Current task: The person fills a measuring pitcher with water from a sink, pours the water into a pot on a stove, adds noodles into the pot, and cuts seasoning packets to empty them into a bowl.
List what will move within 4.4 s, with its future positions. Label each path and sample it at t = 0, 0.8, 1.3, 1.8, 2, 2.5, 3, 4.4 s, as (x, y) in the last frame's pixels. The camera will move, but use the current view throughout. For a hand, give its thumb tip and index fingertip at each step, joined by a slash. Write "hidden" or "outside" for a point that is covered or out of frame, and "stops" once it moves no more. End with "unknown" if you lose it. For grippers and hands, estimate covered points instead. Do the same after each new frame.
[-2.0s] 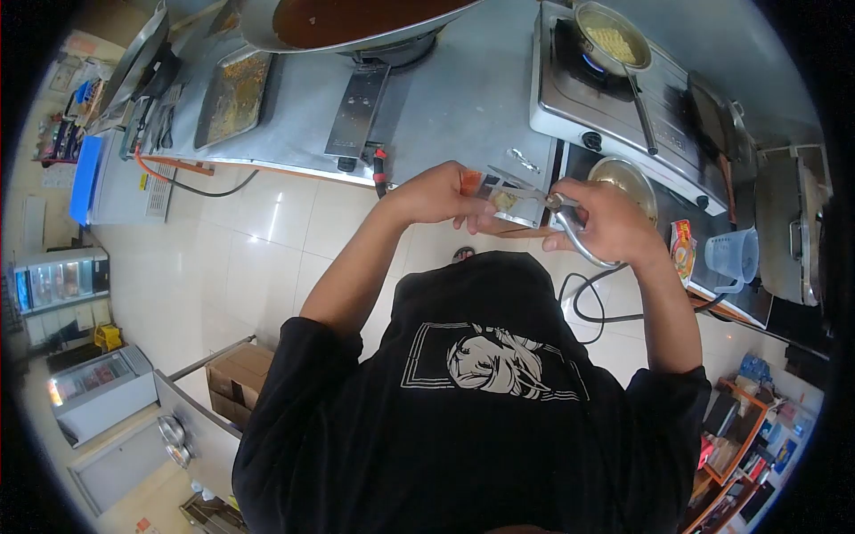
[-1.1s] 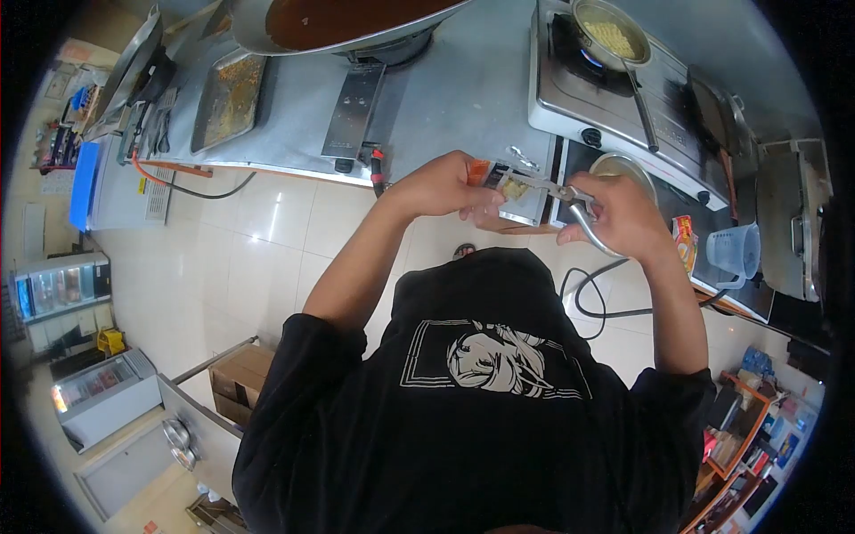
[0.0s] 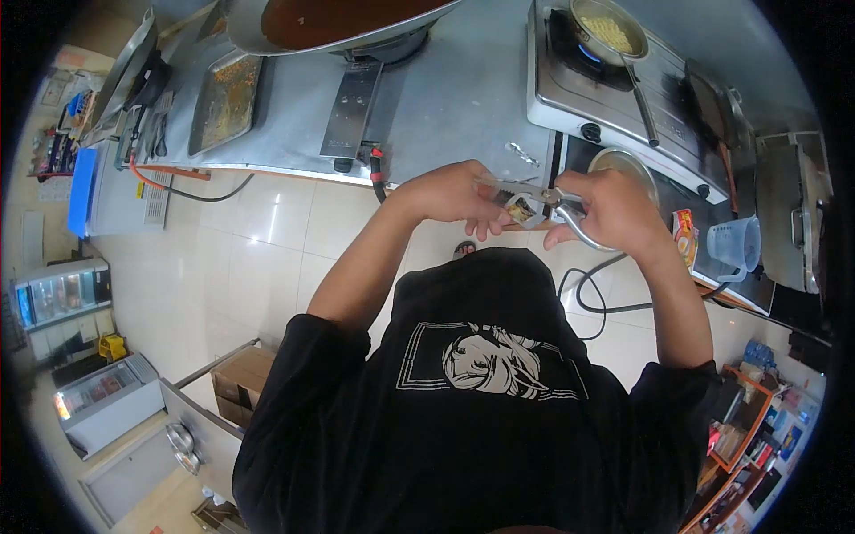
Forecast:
metal kitchen scissors: (556, 202) (520, 183) (489, 181) stops
clear oil and sauce sachet: (518, 207) (434, 201) (472, 223) (623, 210) (626, 209) (628, 203) (634, 199) (643, 199)
left hand: (505, 219)/(500, 220) (436, 214)/(434, 216) (474, 235)/(471, 239) (623, 231)/(623, 234) (630, 229)/(632, 234) (640, 226)/(642, 228) (642, 219)/(642, 226) (642, 217)/(642, 221)
right hand: (550, 247)/(566, 194) (517, 199)/(531, 176) (512, 206)/(516, 187) (627, 231)/(618, 227) (631, 221)/(625, 224) (633, 207)/(628, 217) (642, 204)/(635, 211) (640, 203)/(632, 207)

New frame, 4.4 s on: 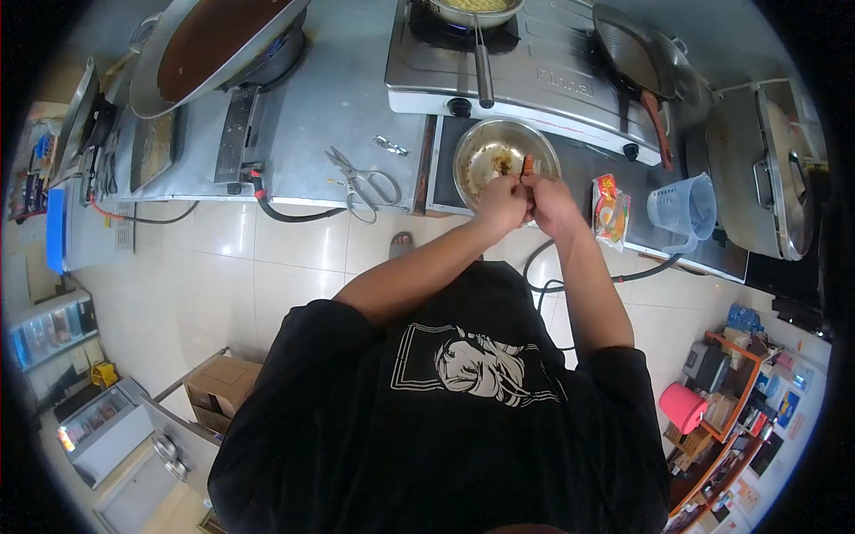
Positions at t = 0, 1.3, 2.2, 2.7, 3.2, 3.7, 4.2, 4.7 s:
clear oil and sauce sachet: (526, 171) (535, 169) (601, 195) (614, 211) hidden hidden hidden hidden
colorful instant noodle wrapper: (611, 211) (611, 211) (611, 211) (603, 220) (614, 253) (426, 235) (273, 267) (268, 240)
small silver foil sachet scrap: (390, 146) (390, 146) (390, 146) (390, 146) (390, 146) (390, 146) (394, 144) (343, 180)
left hand: (527, 191)/(530, 195) (461, 251)/(443, 270) (548, 276)/(531, 272) (598, 220)/(594, 240) (614, 291)/(619, 251) (437, 275)/(427, 239) (299, 286)/(281, 269) (284, 263)/(271, 245)
right hand: (523, 176)/(513, 181) (532, 170)/(529, 174) (600, 204)/(592, 193) (617, 220)/(618, 212) (620, 274)/(618, 269) (453, 179)/(456, 167) (390, 155)/(397, 147) (337, 189)/(338, 181)

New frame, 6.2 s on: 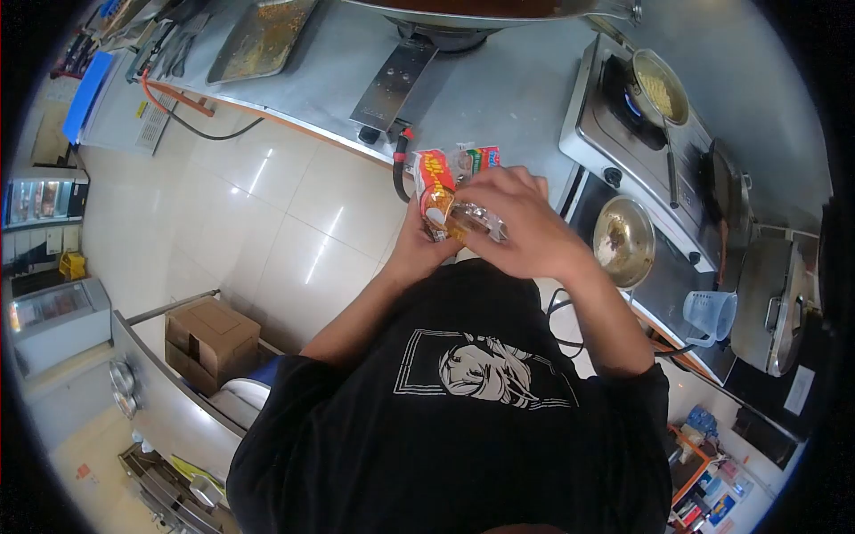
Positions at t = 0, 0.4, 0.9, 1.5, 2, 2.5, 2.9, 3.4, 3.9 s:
colorful instant noodle wrapper: (448, 187) (461, 196) (466, 209) (419, 203) (386, 200) (524, 215) (589, 222) (597, 250) (650, 385)
small silver foil sachet scrap: (480, 220) (450, 165) (415, 108) (415, 108) (431, 110) hidden hidden hidden hidden
left hand: (466, 237)/(444, 183) (471, 241)/(456, 182) (468, 248)/(456, 187) (435, 237)/(419, 197) (414, 241)/(392, 204) (497, 259)/(506, 202) (543, 263)/(556, 222) (549, 268)/(563, 235) (613, 349)/(609, 348)
right hand: (477, 232)/(466, 205) (500, 214)/(482, 194) (488, 204)/(478, 191) (451, 123)/(452, 118) (431, 113)/(433, 109) (506, 242)/(508, 218) (583, 232)/(591, 211) (577, 240)/(581, 239) (632, 373)/(645, 363)

